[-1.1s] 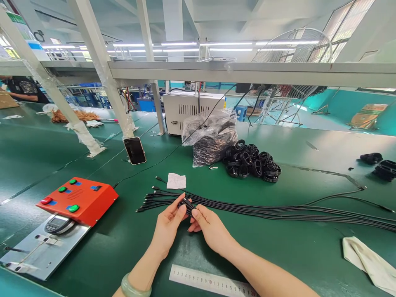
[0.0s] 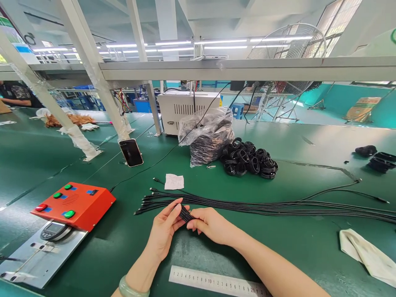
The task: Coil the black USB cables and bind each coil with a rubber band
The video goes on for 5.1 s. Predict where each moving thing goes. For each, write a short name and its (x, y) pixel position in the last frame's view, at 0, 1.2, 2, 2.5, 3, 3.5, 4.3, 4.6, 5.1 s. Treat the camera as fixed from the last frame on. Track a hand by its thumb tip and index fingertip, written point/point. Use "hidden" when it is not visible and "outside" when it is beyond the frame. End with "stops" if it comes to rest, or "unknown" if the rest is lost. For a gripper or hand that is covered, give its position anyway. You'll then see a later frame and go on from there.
black USB cable: (186, 214) (190, 209) (198, 217) (196, 208) (193, 205) (193, 205) (194, 212) (194, 213) (194, 210)
left hand: (180, 204)/(181, 196) (184, 207)/(187, 201) (195, 223)/(197, 220) (197, 221)/(197, 218) (195, 218)/(193, 217) (192, 215)/(192, 219) (199, 224)/(194, 226) (199, 224)/(198, 224) (190, 212)/(191, 215)
right hand: (188, 221)/(193, 229) (194, 213)/(198, 211) (200, 205)/(189, 198) (204, 204)/(202, 196) (192, 213)/(200, 216) (191, 211)/(201, 214) (198, 200)/(202, 213) (199, 205)/(193, 205) (198, 201)/(200, 212)

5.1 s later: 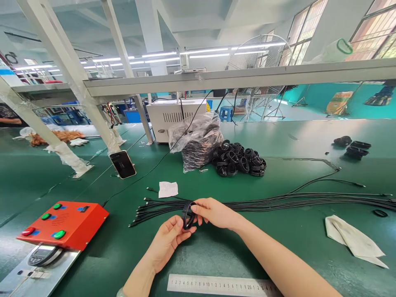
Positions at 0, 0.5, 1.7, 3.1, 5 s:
black USB cable: (189, 215) (180, 210) (193, 237) (210, 231) (225, 276)
black rubber band: (190, 206) (190, 203) (203, 211) (206, 229) (206, 229)
left hand: (184, 218)/(186, 221) (176, 214)/(181, 214) (197, 250)/(196, 213) (188, 240)/(185, 228) (211, 280)/(228, 256)
right hand: (191, 206)/(194, 217) (192, 198)/(192, 202) (195, 201)/(205, 208) (283, 197)/(265, 184) (201, 272)/(200, 282)

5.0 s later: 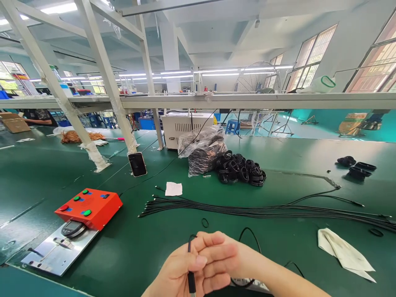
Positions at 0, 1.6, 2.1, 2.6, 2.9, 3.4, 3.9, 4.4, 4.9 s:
black USB cable: (217, 256) (168, 256) (178, 259) (166, 253) (165, 241) (187, 277) (134, 241) (181, 256) (171, 261)
left hand: (206, 254)/(220, 237) (173, 229)/(181, 204) (180, 231)/(191, 221) (168, 224)/(181, 207) (166, 218)/(170, 201) (193, 243)/(211, 246) (121, 222)/(135, 204) (186, 240)/(192, 229) (164, 249)/(171, 246)
right hand: (198, 253)/(196, 262) (194, 269)/(184, 261) (214, 258)/(211, 264) (195, 242)/(190, 244) (213, 278)/(198, 268) (197, 235)/(203, 232) (215, 232)/(210, 233) (216, 273)/(219, 292) (210, 270)/(211, 268)

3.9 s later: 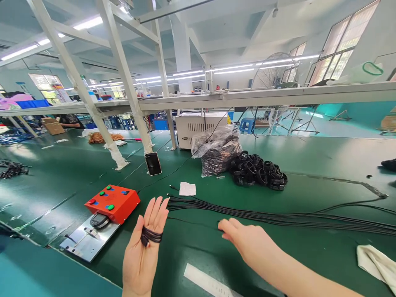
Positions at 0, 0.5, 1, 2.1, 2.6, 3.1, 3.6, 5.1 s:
black USB cable: (152, 236) (197, 255) (187, 259) (194, 255) (195, 260) (191, 270) (224, 216) (228, 208)
left hand: (140, 217)/(152, 201) (201, 240)/(206, 229) (180, 247)/(187, 245) (205, 252)/(208, 236) (187, 242)/(189, 258) (191, 244)/(199, 245) (239, 208)/(252, 213) (246, 216)/(253, 225)
right hand: (231, 234)/(225, 235) (235, 279)/outside (226, 273)/(227, 271) (211, 270)/(207, 282) (199, 237)/(207, 247) (204, 250)/(196, 247) (243, 210)/(236, 210) (237, 212)/(224, 205)

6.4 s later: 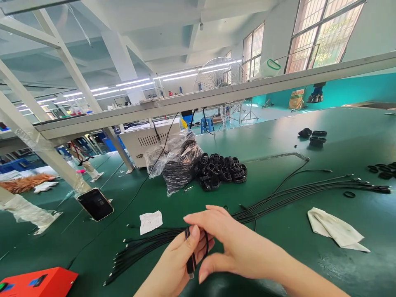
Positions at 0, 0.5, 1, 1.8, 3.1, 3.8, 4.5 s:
black USB cable: (194, 252) (201, 254) (204, 259) (172, 237) (185, 254) (185, 242) (200, 246)
left hand: (198, 223)/(213, 223) (216, 271)/(227, 273) (229, 271)/(235, 271) (158, 205)/(175, 193) (201, 249)/(220, 246) (179, 205)/(192, 198) (221, 253)/(233, 242)
right hand: (201, 256)/(189, 217) (201, 266)/(191, 245) (195, 251)/(192, 246) (209, 265)/(218, 276) (216, 219)/(207, 214) outside (203, 224)/(205, 227)

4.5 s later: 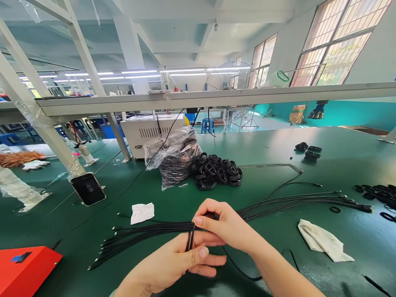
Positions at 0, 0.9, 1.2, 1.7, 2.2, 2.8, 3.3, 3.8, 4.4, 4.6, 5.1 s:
black USB cable: (191, 240) (195, 259) (184, 255) (170, 233) (187, 256) (174, 227) (186, 263) outside (116, 278) (126, 296) outside
left hand: (211, 248)/(223, 240) (215, 259)/(230, 246) (200, 249)/(218, 231) (177, 212)/(186, 197) (200, 240)/(220, 252) (181, 212)/(186, 194) (198, 242)/(209, 253) (143, 259)/(160, 231) (120, 245)/(125, 228) (144, 261)/(151, 235) outside
right hand: (196, 219)/(197, 222) (200, 233)/(204, 235) (188, 228)/(189, 240) (193, 276)/(195, 277) (199, 219)/(196, 224) (208, 265)/(192, 246) (206, 251)/(206, 256) unknown

